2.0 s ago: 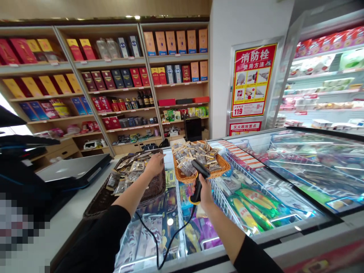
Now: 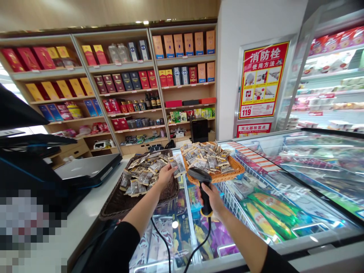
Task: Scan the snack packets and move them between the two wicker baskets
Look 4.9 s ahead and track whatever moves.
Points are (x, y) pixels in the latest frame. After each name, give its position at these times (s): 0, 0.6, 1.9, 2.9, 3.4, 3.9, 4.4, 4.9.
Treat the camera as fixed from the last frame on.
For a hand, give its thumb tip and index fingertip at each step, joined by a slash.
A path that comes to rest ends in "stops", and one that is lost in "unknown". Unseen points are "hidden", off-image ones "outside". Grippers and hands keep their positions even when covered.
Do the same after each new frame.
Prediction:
black and yellow barcode scanner: (204, 185) (217, 176) (204, 184) (215, 177) (219, 175) (202, 186) (202, 187) (204, 182)
clear snack packet: (178, 166) (192, 163) hidden hidden hidden hidden hidden hidden
clear snack packet: hidden hidden (181, 164) (188, 164) (197, 155) hidden hidden hidden
clear snack packet: hidden hidden hidden hidden hidden hidden (151, 169) (181, 159)
left hand: (178, 166)/(178, 164) (189, 165)/(189, 158) (179, 164)/(180, 161) (187, 166)/(187, 160) (198, 165)/(198, 151) (155, 177)/(150, 174) (153, 173)/(152, 172) (183, 161)/(181, 161)
right hand: (201, 183)/(199, 187) (218, 172)/(213, 176) (202, 184)/(200, 187) (214, 175)/(211, 178) (221, 171)/(217, 175) (201, 184)/(200, 187) (200, 186)/(200, 191) (202, 184)/(203, 191)

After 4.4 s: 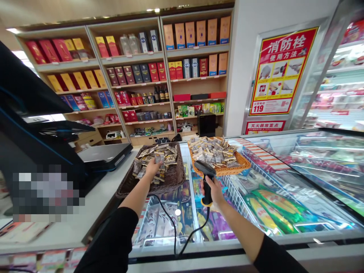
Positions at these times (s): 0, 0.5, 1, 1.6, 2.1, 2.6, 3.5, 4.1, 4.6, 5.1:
black and yellow barcode scanner: (206, 177) (209, 172) (207, 174) (223, 166) (220, 168) (206, 178) (206, 176) (209, 174) stops
clear snack packet: (159, 159) (187, 151) (189, 156) (202, 155) hidden hidden hidden hidden hidden hidden
clear snack packet: hidden hidden hidden hidden hidden (162, 173) (188, 158) hidden hidden hidden
left hand: (161, 162)/(160, 161) (189, 152)/(188, 152) (189, 155)/(188, 155) (199, 158)/(197, 157) (187, 156)/(183, 155) (166, 173)/(160, 167) (186, 158)/(185, 153) (183, 160)/(183, 161) (175, 154)/(171, 154) (175, 157)/(173, 158)
right hand: (205, 176)/(204, 180) (207, 174)/(207, 181) (204, 176)/(207, 183) (223, 164)/(219, 165) (220, 165)/(217, 168) (205, 176)/(204, 178) (204, 178)/(203, 184) (207, 175)/(205, 184) (207, 175)/(205, 182) (207, 175)/(204, 180)

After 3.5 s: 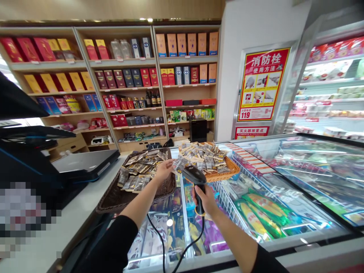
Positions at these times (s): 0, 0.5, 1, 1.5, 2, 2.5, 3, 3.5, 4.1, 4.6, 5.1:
black and yellow barcode scanner: (197, 184) (200, 182) (200, 181) (200, 182) (196, 182) (194, 183) (218, 171) (218, 172) (197, 185) (195, 183) (192, 184)
clear snack packet: hidden hidden (170, 170) (168, 167) (173, 164) (173, 163) (193, 160) hidden hidden hidden hidden
clear snack packet: hidden hidden hidden hidden hidden hidden hidden hidden (147, 185) (172, 164) (171, 165)
left hand: (177, 165)/(176, 160) (174, 167)/(174, 168) (166, 161)/(162, 161) (165, 164)/(163, 165) (172, 163)/(169, 158) (173, 163)/(169, 158) (193, 163)/(191, 160) (195, 163)/(189, 162) (152, 179)/(146, 178) (174, 163)/(174, 163) (174, 165)/(174, 163)
right hand: (195, 185)/(194, 192) (197, 183)/(196, 192) (198, 183)/(197, 190) (198, 183)/(195, 187) (194, 186)/(194, 193) (192, 188)/(194, 194) (219, 170)/(215, 170) (219, 170)/(215, 173) (196, 185)/(195, 188) (193, 188)/(195, 194) (191, 191)/(193, 196)

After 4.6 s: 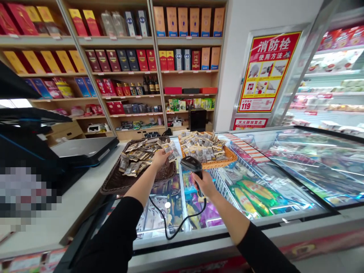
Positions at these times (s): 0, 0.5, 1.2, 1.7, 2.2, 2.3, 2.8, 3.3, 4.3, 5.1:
black and yellow barcode scanner: (194, 168) (191, 169) (221, 158) (216, 160) (193, 172) (194, 171) (195, 169) (188, 170) (221, 158) (207, 162)
clear snack packet: (171, 151) (171, 152) (202, 153) hidden hidden hidden hidden hidden hidden hidden
clear snack packet: hidden hidden hidden hidden hidden hidden (164, 151) (169, 153) (197, 153) hidden
left hand: (174, 150)/(173, 150) (173, 152)/(173, 150) (205, 154)/(204, 151) (185, 145)/(185, 145) (160, 164)/(155, 160) (159, 165)/(157, 161) (165, 148)/(166, 149) (170, 153)/(169, 150) (199, 151)/(197, 149) unknown
right hand: (192, 173)/(194, 178) (190, 175)/(192, 180) (223, 157)/(218, 156) (217, 158)/(212, 159) (193, 170)/(189, 171) (194, 169)/(191, 171) (194, 169)/(192, 174) (186, 176)/(188, 180) (222, 156)/(218, 156) (207, 160)/(204, 161)

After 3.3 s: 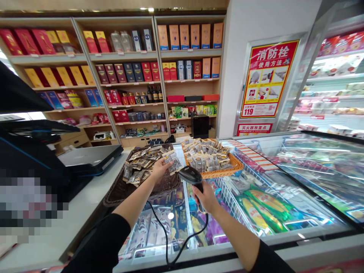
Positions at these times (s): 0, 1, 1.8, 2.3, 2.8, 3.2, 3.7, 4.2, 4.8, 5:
black and yellow barcode scanner: (193, 180) (227, 167) (213, 171) (210, 174) (212, 174) (206, 173) (199, 177) (199, 179) (226, 168) (226, 169)
clear snack packet: (173, 162) (202, 161) hidden hidden hidden hidden hidden hidden hidden hidden
clear snack packet: hidden hidden hidden hidden hidden (170, 151) (178, 162) (178, 162) (190, 156) (200, 161)
left hand: (175, 162)/(173, 159) (203, 160)/(201, 157) unknown
right hand: (191, 187)/(193, 191) (228, 165)/(224, 165) (213, 169)/(210, 170) (210, 173)/(207, 174) (211, 173)/(209, 176) (205, 177)/(205, 183) (197, 184)/(199, 188) (197, 184)/(200, 189) (227, 167)/(222, 168) (226, 167)/(223, 168)

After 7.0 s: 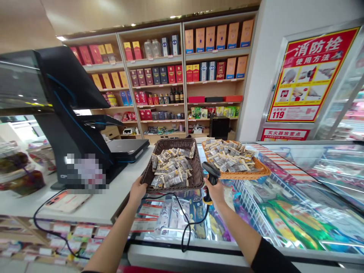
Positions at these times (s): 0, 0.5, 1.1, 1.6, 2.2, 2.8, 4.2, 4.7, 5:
black and yellow barcode scanner: (210, 177) (233, 179) (235, 178) (234, 177) (230, 176) (231, 176) (228, 180) stops
clear snack packet: hidden hidden (177, 158) (194, 145) (209, 154) (209, 154) hidden hidden hidden
clear snack packet: hidden hidden hidden hidden hidden hidden (186, 160) (193, 149) (186, 146)
left hand: (147, 184)/(149, 177) (171, 181)/(170, 174) (181, 161)/(175, 163) (195, 148)/(192, 147) (212, 158)/(209, 155) (211, 158)/(210, 155) (188, 165)/(184, 165) (189, 154)/(184, 148) (183, 153)/(181, 149)
right hand: (205, 178)/(207, 179) (229, 179)/(228, 183) (230, 179)/(230, 183) (230, 178)/(230, 182) (229, 180)/(230, 186) (230, 179)/(232, 187) (229, 179)/(224, 182) stops

